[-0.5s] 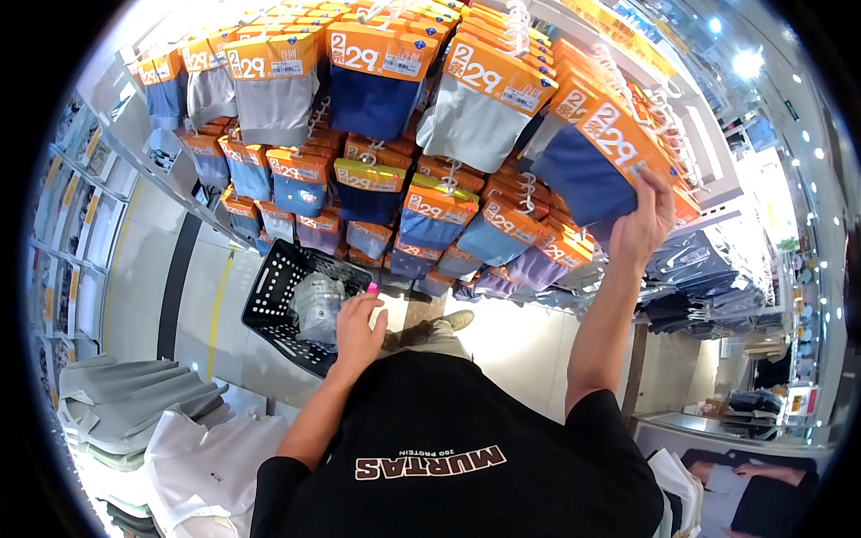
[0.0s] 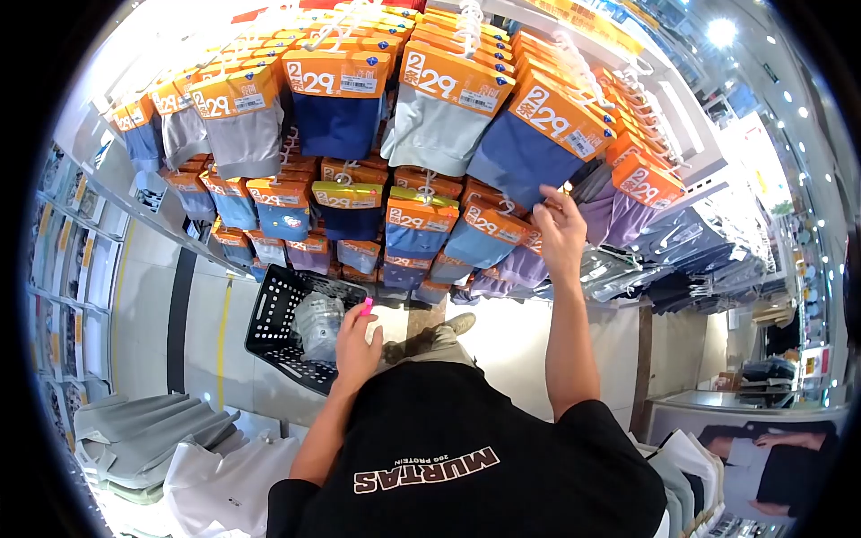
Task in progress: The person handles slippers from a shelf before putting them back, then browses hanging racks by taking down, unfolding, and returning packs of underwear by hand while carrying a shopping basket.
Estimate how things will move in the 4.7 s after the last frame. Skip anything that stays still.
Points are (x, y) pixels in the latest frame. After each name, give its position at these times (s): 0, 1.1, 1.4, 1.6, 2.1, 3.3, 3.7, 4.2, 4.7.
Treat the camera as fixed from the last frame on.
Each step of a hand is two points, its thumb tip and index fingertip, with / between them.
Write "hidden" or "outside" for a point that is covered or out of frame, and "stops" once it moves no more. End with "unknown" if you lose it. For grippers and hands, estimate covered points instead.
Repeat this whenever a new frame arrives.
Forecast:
purple underwear pack with orange header: (527, 260) (535, 257) (572, 268) (562, 290) (449, 314) (432, 316) (440, 311) (490, 294) (542, 261)
left hand: (379, 329)/(374, 319) (381, 329)/(376, 320) (385, 330)/(379, 321) (418, 336)/(413, 321) (421, 320)/(424, 327) (425, 340)/(422, 331) (406, 322)/(412, 319) (398, 330)/(398, 327) (376, 326)/(368, 306)
right hand: (538, 207)/(541, 191) (552, 260)/(556, 260) (593, 265)/(597, 261) (595, 275)/(605, 263) (471, 299)/(479, 266) (446, 301)/(445, 309) (480, 288)/(460, 287) (514, 291)/(538, 262) (566, 250)/(567, 239)

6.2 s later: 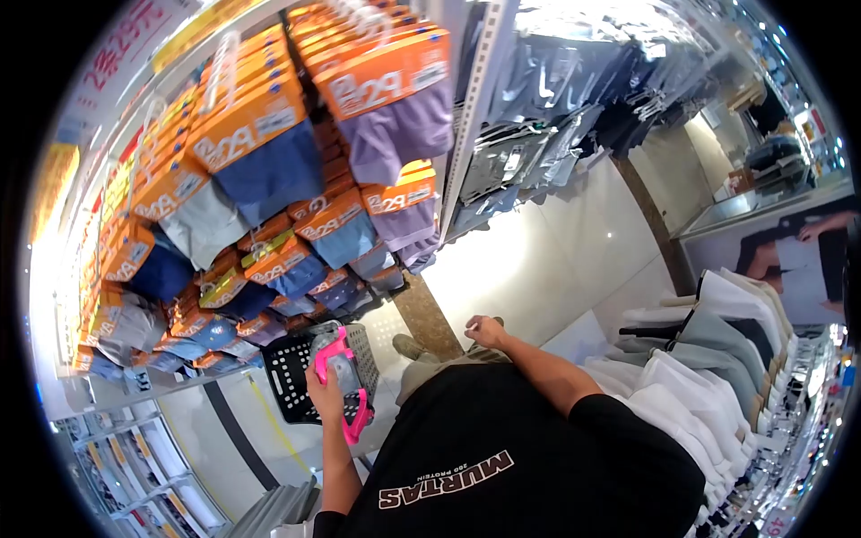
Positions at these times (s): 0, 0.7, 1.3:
black shopping basket with pink handles: (320, 374) (413, 355) (461, 314)
left hand: (329, 368)/(319, 361) (414, 342)/(403, 337) (480, 307)/(469, 302)
right hand: (466, 333)/(469, 326) (557, 330)/(559, 328) (576, 305)/(577, 307)

